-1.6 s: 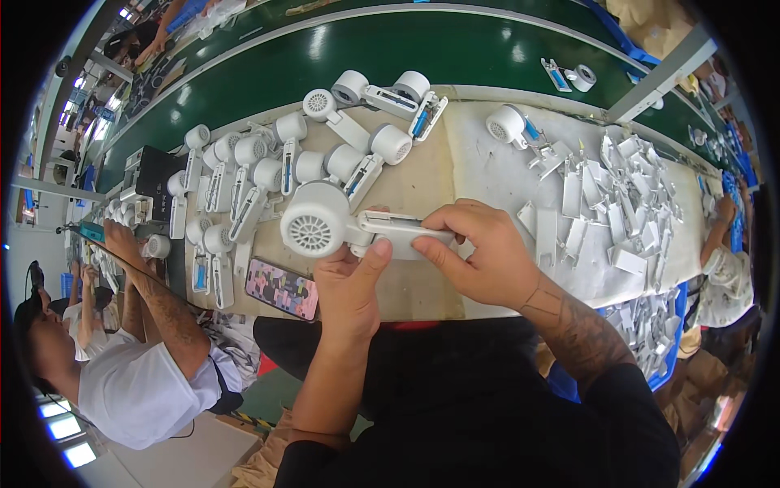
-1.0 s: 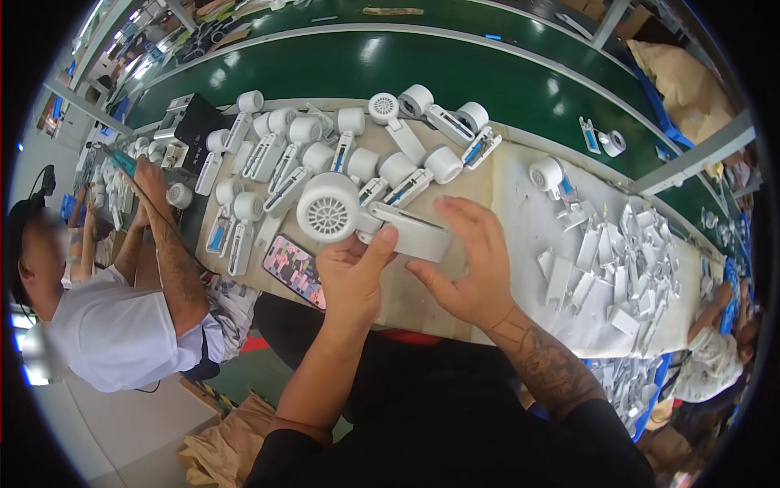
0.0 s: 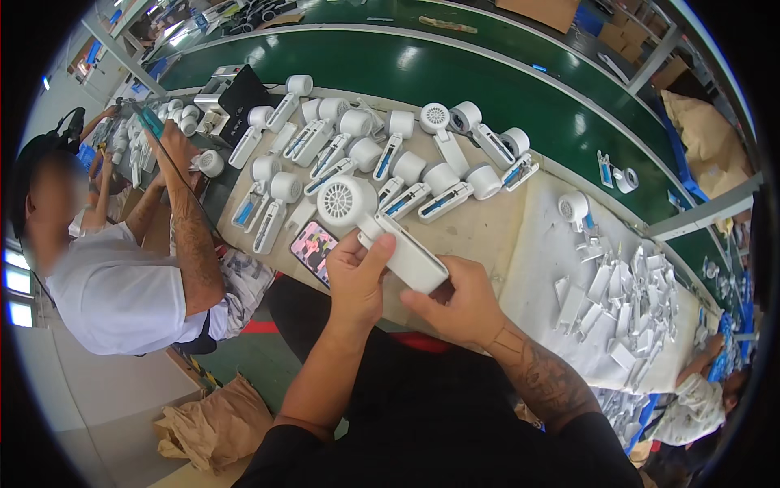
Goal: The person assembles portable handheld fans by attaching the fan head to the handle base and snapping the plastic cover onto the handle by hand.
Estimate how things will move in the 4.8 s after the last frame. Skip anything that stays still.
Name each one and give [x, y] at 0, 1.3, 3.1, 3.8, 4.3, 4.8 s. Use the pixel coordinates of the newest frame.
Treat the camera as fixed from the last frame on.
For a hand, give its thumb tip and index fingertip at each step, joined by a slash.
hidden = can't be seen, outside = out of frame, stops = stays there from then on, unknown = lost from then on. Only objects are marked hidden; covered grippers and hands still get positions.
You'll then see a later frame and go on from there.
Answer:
white handheld fan: [375, 228] [231, 176] [228, 191] stops
white handheld fan: [617, 176] [617, 176] [475, 324] [460, 233] [473, 243] [457, 262]
left hand: [387, 241]/[390, 225] [231, 188]/[217, 188] [453, 297]/[468, 309] [452, 271]/[459, 247] [472, 272]/[477, 256] [477, 292]/[478, 281]
right hand: [412, 289]/[420, 283] [473, 307]/[480, 304] [505, 299]/[479, 308] [493, 265]/[496, 183] [512, 270]/[510, 197] [488, 276]/[477, 233]

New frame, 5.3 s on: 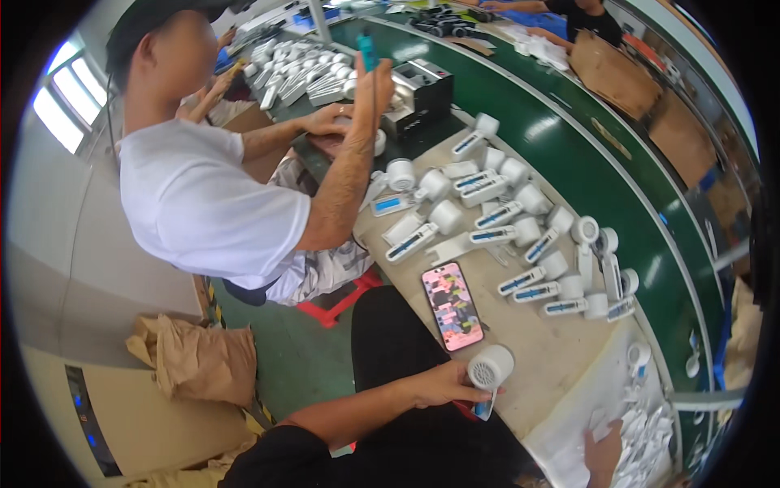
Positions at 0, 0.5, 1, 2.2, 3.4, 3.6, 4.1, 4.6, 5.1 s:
white handheld fan: [489, 377] [522, 384] [525, 286] [541, 299] [468, 145] [436, 109] [433, 137] stops
white plastic handle cover: [600, 427] [623, 413] [586, 362] [556, 336] [462, 179] [420, 130] [424, 148] stops
left hand: [490, 394]/[503, 378] [524, 389]/[528, 391] [526, 292]/[542, 288] [559, 324]/[562, 297] [470, 178]/[468, 166] [432, 133]/[424, 119] [428, 134]/[415, 126] [380, 205]/[373, 193] [384, 210]/[383, 201]
right hand: [591, 434]/[613, 422] [613, 427]/[632, 401] [598, 363]/[618, 335] [566, 348]/[579, 337] [544, 377]/[551, 380] [541, 375]/[552, 382] [545, 378]/[554, 385] [534, 308]/[541, 300] [453, 176]/[423, 169]

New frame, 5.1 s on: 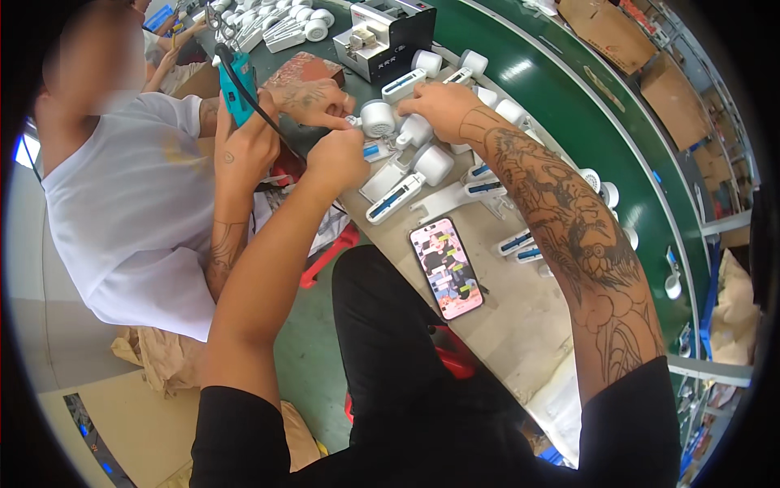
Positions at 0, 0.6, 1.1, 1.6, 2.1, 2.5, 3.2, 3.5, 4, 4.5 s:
white handheld fan: [394, 138] [417, 168] [551, 267] [561, 299] [533, 239] [517, 221] [427, 243] [340, 278] [304, 288] [282, 276]
white plastic handle cover: [380, 181] [380, 181] [380, 181] [380, 181] [380, 181] [380, 181] [380, 181] [380, 181] [383, 174] [322, 225]
left hand: [359, 161]/[356, 151] [404, 214]/[392, 177] [529, 285]/[538, 277] [557, 334]/[563, 312] [555, 264]/[560, 261] [534, 237]/[540, 236] [438, 257]/[451, 250] [337, 284]/[348, 277] [299, 291]/[306, 285] [273, 281]/[287, 269]
right hand: [439, 119]/[403, 112] [483, 172]/[458, 123] [605, 301]/[612, 222] [618, 325]/[614, 263] [606, 278]/[631, 257] [544, 286]/[554, 283] [474, 299]/[471, 286] [377, 259]/[382, 248] [346, 203]/[359, 203] [346, 254]/[349, 244]

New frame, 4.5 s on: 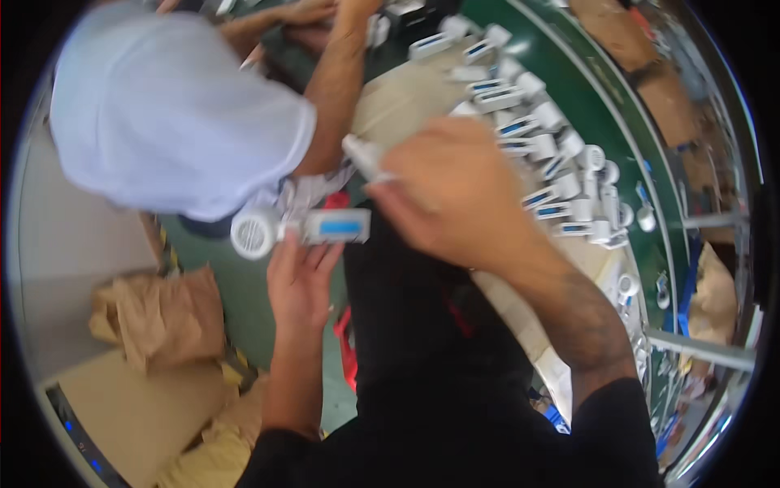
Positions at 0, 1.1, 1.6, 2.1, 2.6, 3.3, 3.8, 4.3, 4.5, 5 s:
white handheld fan: [295, 228] [507, 229] [454, 121] [383, 77] [408, 88] stops
white handheld fan: [645, 209] [645, 209] [645, 209] [645, 209] [631, 183] [652, 327] [587, 326] [622, 278] [624, 287] [613, 297]
white plastic handle cover: [369, 161] [543, 258] [470, 160] [424, 125] [391, 103] stops
left hand: [289, 232]/[303, 220] [537, 256]/[533, 238] [477, 175]/[464, 158] [378, 99]/[369, 81] [416, 94]/[408, 67] [579, 279]/[587, 321] [556, 330]/[558, 324] [603, 295]/[605, 284] [607, 301]/[607, 289] [601, 313]/[600, 302]
right hand: [396, 192]/[402, 181] [563, 271]/[573, 264] [535, 306]/[537, 292] [594, 336]/[596, 339] [623, 184]/[636, 191] [655, 342]/[656, 299] [602, 341]/[613, 298] [645, 284]/[650, 251] [649, 298]/[656, 260] [636, 303]/[637, 269]

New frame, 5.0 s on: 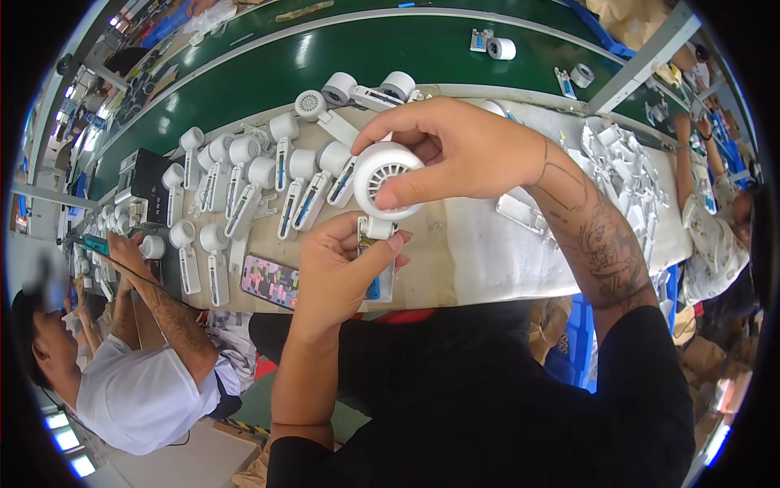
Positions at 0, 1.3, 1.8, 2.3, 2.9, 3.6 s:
white handheld fan: [383, 215] [346, 194] [355, 214] [338, 220] [309, 226] [319, 207]
white plastic handle cover: [519, 212] [519, 212] [519, 212] [519, 212] [517, 208] [360, 208]
left hand: [397, 240]/[397, 223] [346, 216]/[350, 199] [370, 236]/[373, 222] [357, 236]/[364, 227] [309, 233]/[316, 214] [299, 208]/[324, 195]

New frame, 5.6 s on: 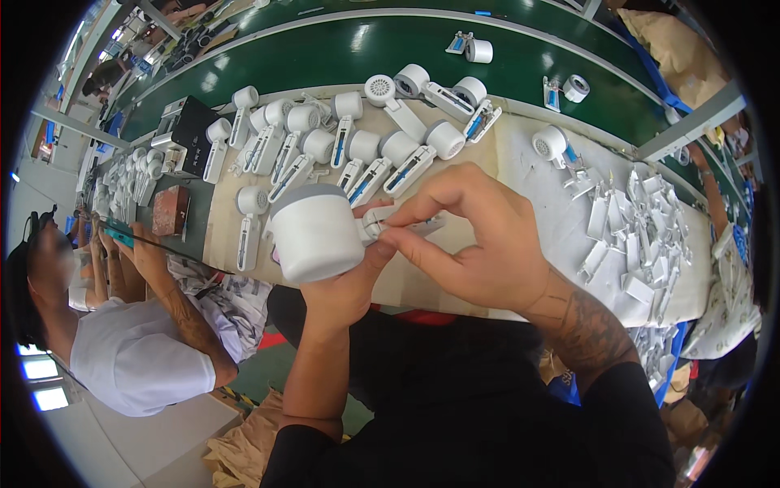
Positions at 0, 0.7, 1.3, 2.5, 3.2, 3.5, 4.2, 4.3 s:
white handheld fan: [351, 231] [343, 241] [352, 239] [331, 223] [215, 184] [224, 188] stops
white handheld fan: [470, 49] [470, 49] [470, 49] [470, 49] [470, 49] [470, 49] outside outside
white plastic handle cover: [412, 224] [384, 233] [416, 244] [382, 248] [211, 202] [219, 203] [224, 213] [224, 213]
left hand: [393, 244]/[361, 204] [392, 264]/[357, 210] [384, 271]/[360, 211] [349, 233]/[340, 204] [219, 201]/[207, 210] [232, 200]/[220, 205] [215, 206]/[209, 204] [213, 208]/[218, 205]
right hand: [403, 240]/[421, 210] [402, 246]/[415, 224] [411, 248]/[427, 204] [411, 262]/[430, 227] [511, 143]/[520, 145] [430, 51]/[445, 41] [444, 14]/[446, 0] [466, 26]/[452, 1]

